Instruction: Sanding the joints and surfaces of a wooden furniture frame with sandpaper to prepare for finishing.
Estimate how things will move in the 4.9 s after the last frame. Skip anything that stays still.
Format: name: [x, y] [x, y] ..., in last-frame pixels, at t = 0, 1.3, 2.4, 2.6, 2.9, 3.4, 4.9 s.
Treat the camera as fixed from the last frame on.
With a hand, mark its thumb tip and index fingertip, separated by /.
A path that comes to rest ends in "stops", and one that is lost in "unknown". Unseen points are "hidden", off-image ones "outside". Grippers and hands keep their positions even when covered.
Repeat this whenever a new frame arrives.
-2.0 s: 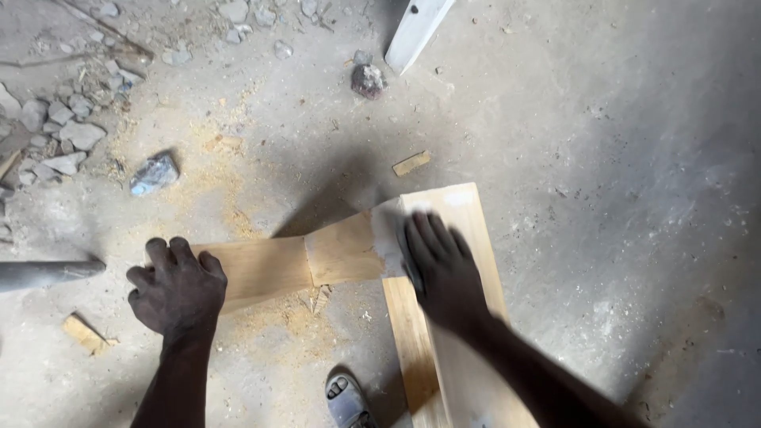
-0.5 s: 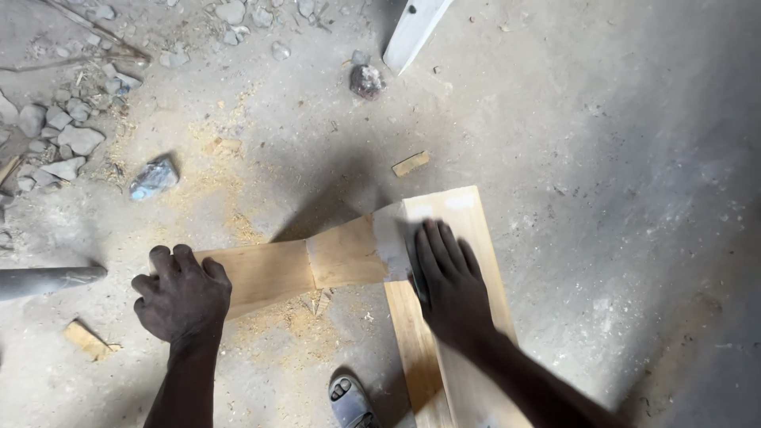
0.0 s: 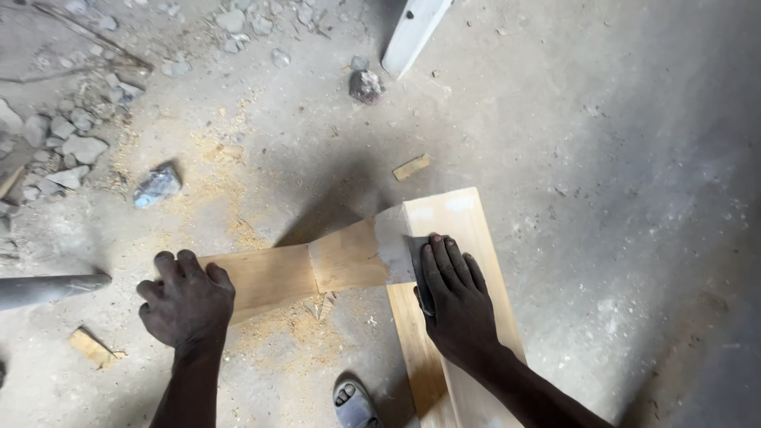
dark gray folded sandpaper: [426, 265] [450, 264] [439, 227] [444, 256] [437, 237] [452, 264] [426, 277]
right hand: [421, 288]/[429, 248] [434, 295]/[457, 241] [424, 249]/[441, 206] [430, 277]/[445, 232] [425, 260]/[441, 216] [438, 291]/[457, 242] [412, 308]/[430, 260]

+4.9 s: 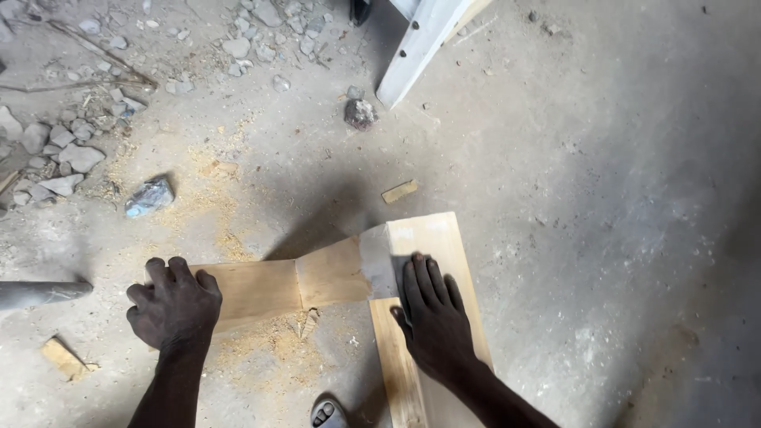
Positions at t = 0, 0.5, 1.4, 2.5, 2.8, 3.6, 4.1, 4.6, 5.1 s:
dark gray folded sandpaper: [408, 281] [400, 240] [424, 309] [420, 333] [418, 336] [428, 341] [415, 334] [421, 330] [443, 277]
left hand: [198, 275]/[178, 275] [197, 273]/[174, 274] [197, 267]/[172, 272] [199, 309]/[166, 289] [204, 315]/[166, 295] [198, 329]/[160, 308] unknown
right hand: [394, 310]/[411, 264] [388, 262]/[403, 221] [415, 333]/[432, 292] [409, 359]/[428, 318] [410, 360]/[428, 320] [418, 366]/[435, 320] [407, 356]/[425, 321] [406, 349]/[430, 316] [435, 290]/[449, 268]

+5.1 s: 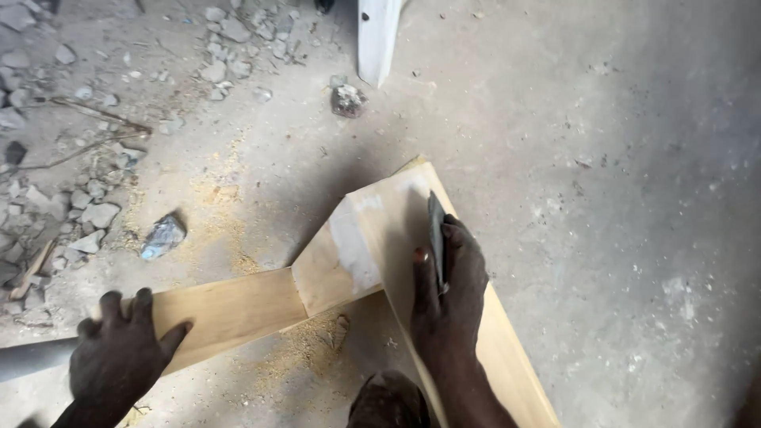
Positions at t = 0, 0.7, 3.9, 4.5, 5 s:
dark gray folded sandpaper: [436, 235] [386, 267] stops
right hand: [423, 253]/[447, 223] [398, 270]/[399, 257] [405, 267]/[411, 251] stops

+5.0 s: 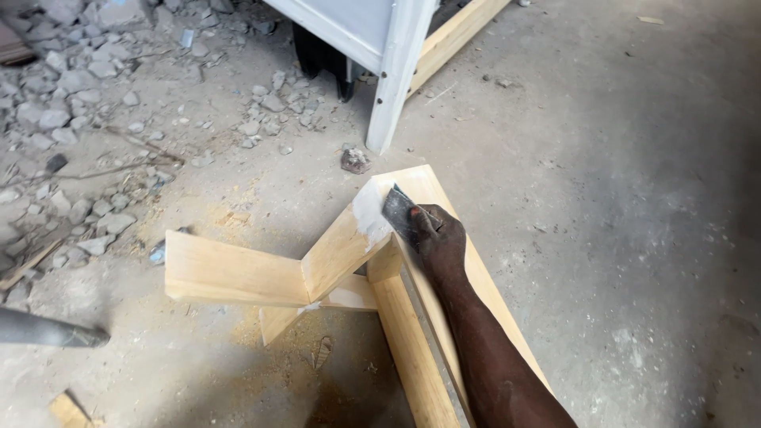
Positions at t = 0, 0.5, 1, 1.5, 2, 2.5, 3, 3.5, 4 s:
dark gray folded sandpaper: [401, 213] [401, 213] [407, 227] [364, 221] [365, 224] [367, 198] [363, 206] [369, 189] [365, 181]
right hand: [415, 208]/[413, 213] [417, 209]/[418, 215] [420, 241]/[415, 235] [397, 273]/[398, 264] [446, 252]/[431, 261] [456, 239]/[455, 249] [432, 221]/[449, 232] [429, 226]/[447, 243] [428, 225]/[447, 244]

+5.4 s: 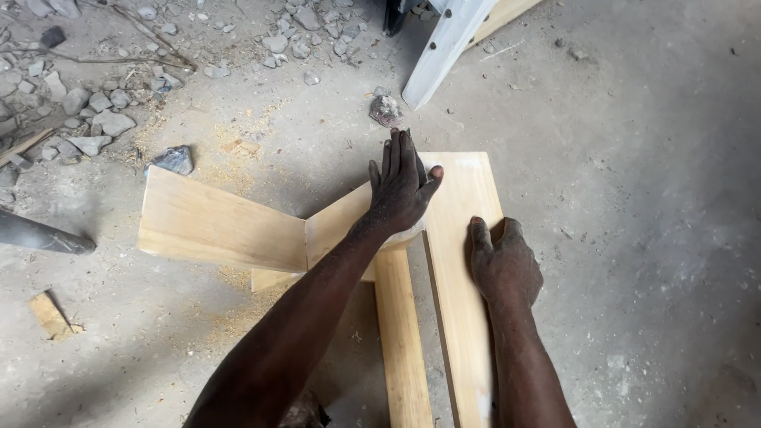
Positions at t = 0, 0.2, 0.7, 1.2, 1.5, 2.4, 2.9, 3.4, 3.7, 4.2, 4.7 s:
dark gray folded sandpaper: [414, 170] [418, 218] [413, 216] [408, 216] [406, 184] [416, 156] [418, 154] [418, 161] [422, 216] stops
left hand: [443, 182]/[405, 138] [459, 248]/[418, 194] [458, 251]/[415, 195] [453, 239]/[413, 186] [449, 206]/[409, 159] [449, 163]/[409, 120] [454, 168]/[411, 122] [449, 170]/[411, 126] [461, 241]/[423, 182] [459, 241]/[417, 183] [465, 242]/[420, 184]

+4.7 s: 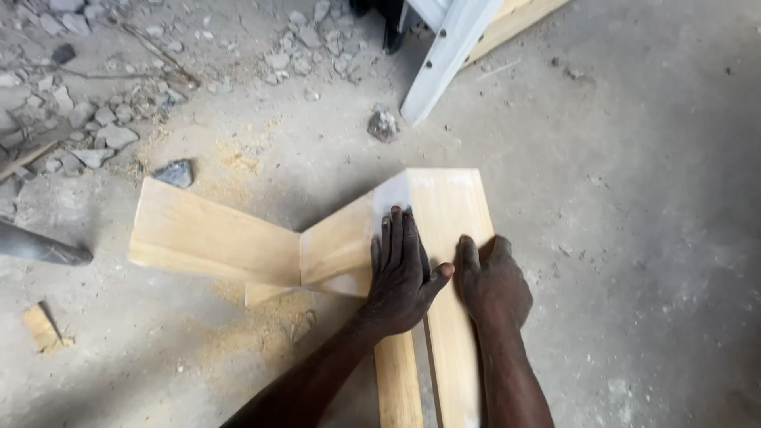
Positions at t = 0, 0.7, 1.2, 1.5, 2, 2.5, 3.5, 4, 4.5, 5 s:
dark gray folded sandpaper: [405, 235] [404, 187] [399, 190] [396, 221] [390, 200] [390, 197] [411, 160] [405, 168] [401, 171] [403, 205]
left hand: [450, 262]/[406, 206] [443, 207]/[403, 164] [433, 193]/[390, 159] [427, 229]/[391, 189] [420, 210]/[387, 175] [416, 205]/[385, 172] [442, 159]/[404, 129] [439, 175]/[400, 138] [432, 177]/[394, 143] [441, 211]/[399, 168]

